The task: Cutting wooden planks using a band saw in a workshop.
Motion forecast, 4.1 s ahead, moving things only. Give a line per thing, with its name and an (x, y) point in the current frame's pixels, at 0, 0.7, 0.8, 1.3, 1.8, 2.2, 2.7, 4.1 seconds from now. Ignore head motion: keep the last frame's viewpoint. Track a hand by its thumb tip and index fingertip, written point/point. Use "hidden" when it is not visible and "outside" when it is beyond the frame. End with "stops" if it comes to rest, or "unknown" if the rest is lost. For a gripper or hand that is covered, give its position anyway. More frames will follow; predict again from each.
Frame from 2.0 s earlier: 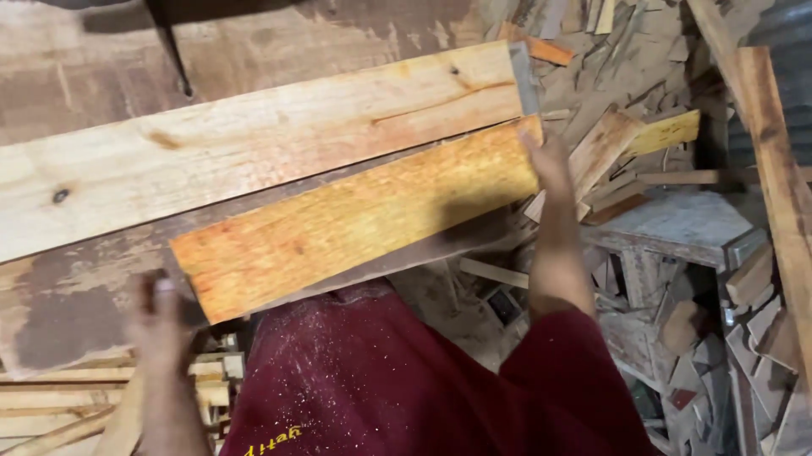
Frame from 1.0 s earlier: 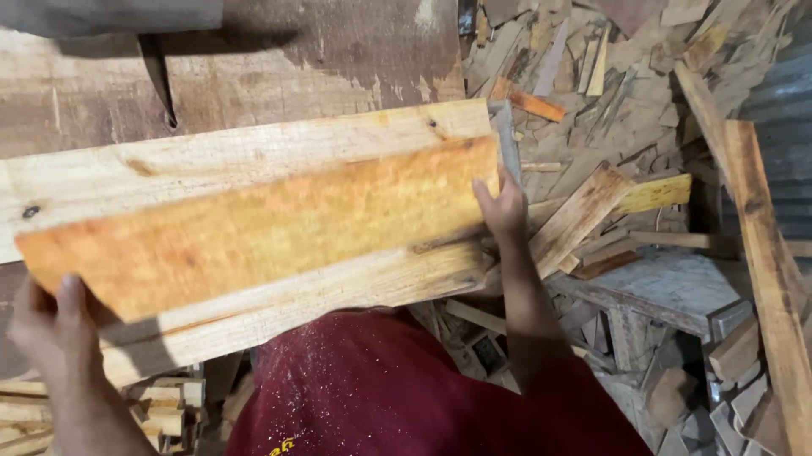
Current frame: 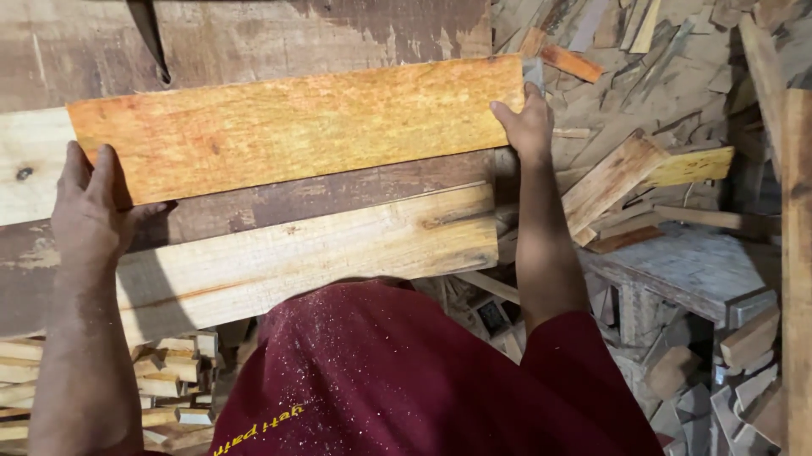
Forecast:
orange wooden plank: (302, 129) (307, 123) (304, 124) (317, 124) (320, 119) (323, 111) (328, 116) (345, 127)
long pale plank with dark knots: (32, 165) (32, 165) (32, 165) outside outside outside outside (1, 181)
left hand: (162, 210)/(101, 154) (149, 191)/(116, 150) (152, 200)/(115, 149) (171, 211)/(117, 155) (175, 209)/(115, 152) (173, 212)/(110, 156) (163, 220)/(104, 163) outside
right hand: (494, 104)/(523, 83) (496, 99)/(520, 87) (497, 101)/(520, 87) (500, 105)/(503, 94) (503, 100)/(542, 84) (508, 94)/(543, 58) (514, 96)/(534, 68) (311, 187)/(294, 125)

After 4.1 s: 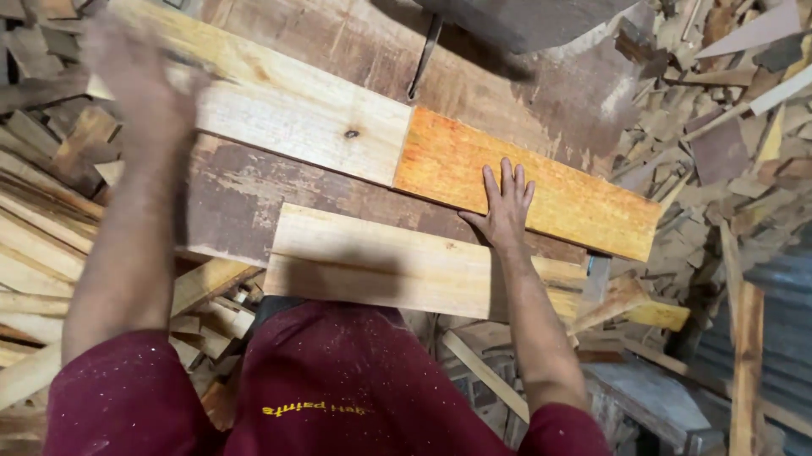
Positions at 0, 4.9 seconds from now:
orange wooden plank: (527, 185) (554, 91)
right hand: (461, 216)/(486, 167) (582, 43)/(579, 46)

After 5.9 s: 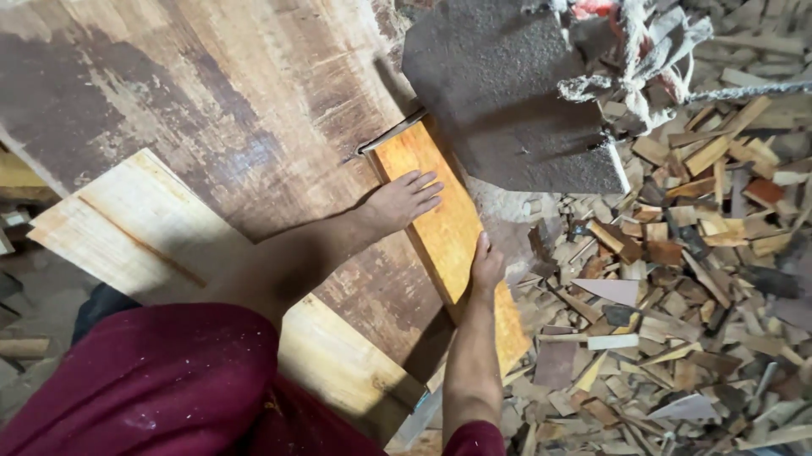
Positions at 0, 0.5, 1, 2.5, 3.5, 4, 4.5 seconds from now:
orange wooden plank: (450, 241) (435, 252) (406, 278) (409, 285) (429, 262) (433, 262) (438, 257)
left hand: (418, 213)/(439, 197) (400, 236)/(422, 216) (362, 276)/(386, 245) (367, 265)/(400, 250) (397, 246)/(425, 231) (397, 243)/(425, 228) (404, 232)/(429, 221)
right hand: (484, 232)/(484, 241) (470, 251)/(470, 255) (447, 274)/(452, 273) (498, 376)/(490, 376) (514, 359)/(505, 368) (519, 357)/(508, 370) (519, 353)/(510, 371)

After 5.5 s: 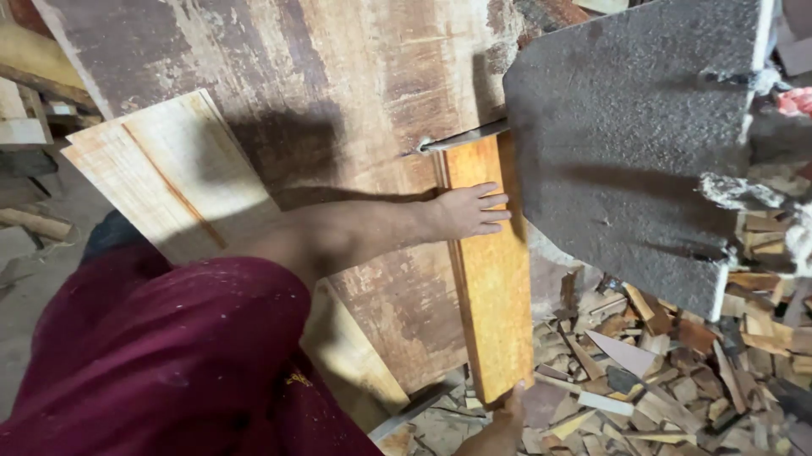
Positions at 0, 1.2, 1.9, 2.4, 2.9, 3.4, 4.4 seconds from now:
orange wooden plank: (491, 269) (454, 274) (435, 284) (441, 271) (446, 268) (464, 262) (411, 276)
left hand: (475, 230)/(498, 227) (493, 263)/(476, 245) (391, 286)/(439, 256) (418, 251)/(451, 244) (426, 247)/(457, 240) (445, 239)/(475, 232) (434, 256)/(434, 223)
right hand: (529, 390)/(517, 392) (501, 396)/(488, 392) (468, 414)/(457, 405) (484, 396)/(468, 404) (492, 393)/(476, 398) (502, 387)/(487, 393) (472, 402)/(458, 398)

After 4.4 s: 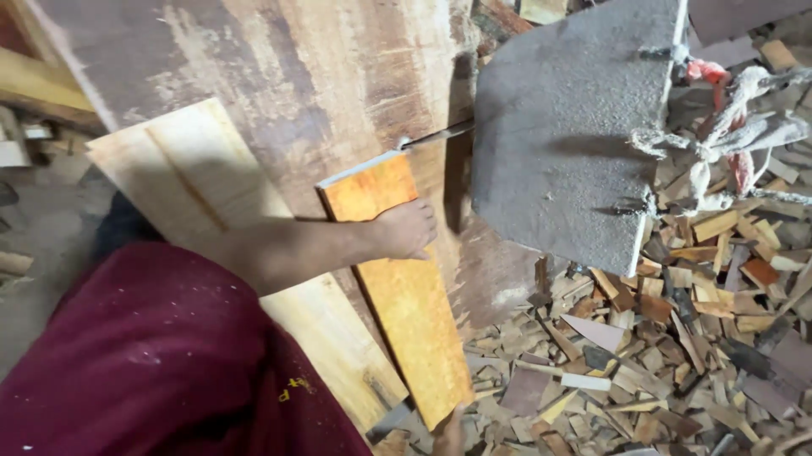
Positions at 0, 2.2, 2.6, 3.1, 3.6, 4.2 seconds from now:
orange wooden plank: (400, 285) (255, 236) (251, 205) (172, 181) (264, 238) (225, 179)
left hand: (424, 262)/(421, 232) (136, 82)/(148, 49) outside unknown

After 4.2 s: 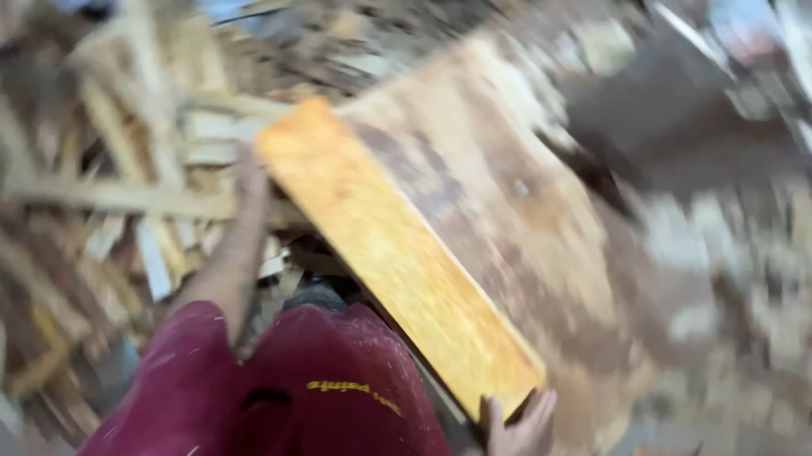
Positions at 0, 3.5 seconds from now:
orange wooden plank: (400, 260) (424, 390)
left hand: (282, 148)/(313, 154) (167, 162)/(142, 156)
right hand: (482, 390)/(519, 373) (434, 444)/(436, 452)

